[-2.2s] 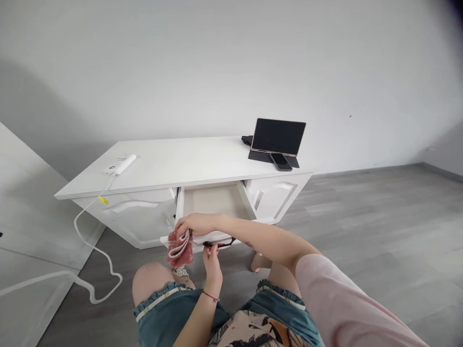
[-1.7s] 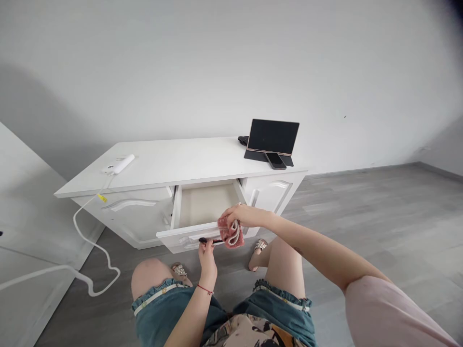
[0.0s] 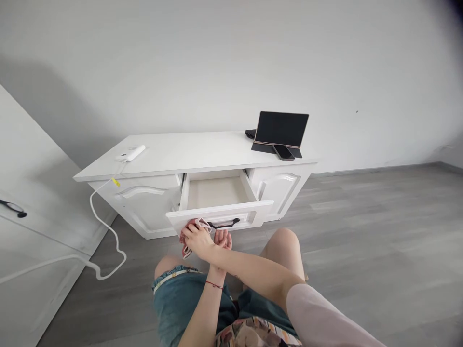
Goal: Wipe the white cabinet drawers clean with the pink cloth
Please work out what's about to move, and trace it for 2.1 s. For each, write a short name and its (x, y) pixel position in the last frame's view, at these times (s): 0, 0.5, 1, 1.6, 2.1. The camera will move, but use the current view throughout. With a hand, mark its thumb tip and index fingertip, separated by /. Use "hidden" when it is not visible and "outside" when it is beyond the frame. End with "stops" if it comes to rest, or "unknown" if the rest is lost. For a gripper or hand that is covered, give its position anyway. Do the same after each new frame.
pink patterned cloth: (194, 234) (204, 238) (248, 228) (233, 220) (222, 221)
left hand: (218, 238)/(217, 232) (220, 275)/(223, 270) (220, 221)/(219, 220) (213, 221)/(217, 219) (208, 222)/(213, 218)
right hand: (186, 241)/(186, 241) (202, 241)/(202, 239) (248, 230)/(242, 227) (236, 220)/(229, 214) (219, 224)/(216, 219)

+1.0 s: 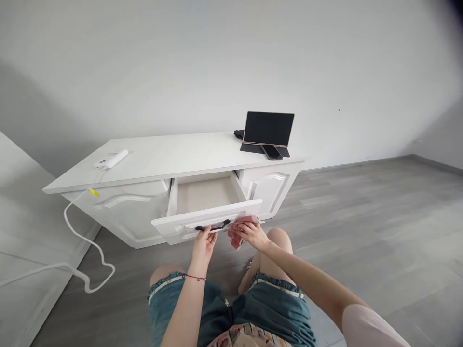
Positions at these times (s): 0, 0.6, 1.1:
pink patterned cloth: (239, 231) (223, 225) (212, 227)
left hand: (210, 227)/(209, 226) (203, 227)/(206, 225) (198, 229)/(202, 225)
right hand: (240, 233)/(234, 230) (226, 225)/(219, 219) (209, 230)/(205, 225)

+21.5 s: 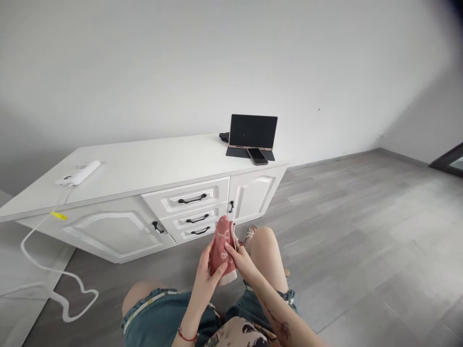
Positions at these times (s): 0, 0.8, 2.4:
pink patterned cloth: (224, 250) (208, 242) (200, 246)
left hand: (223, 260)/(214, 242) (203, 246)/(199, 236) (197, 233)/(197, 227)
right hand: (225, 242)/(222, 239) (221, 226)/(219, 226) (218, 209)/(208, 213)

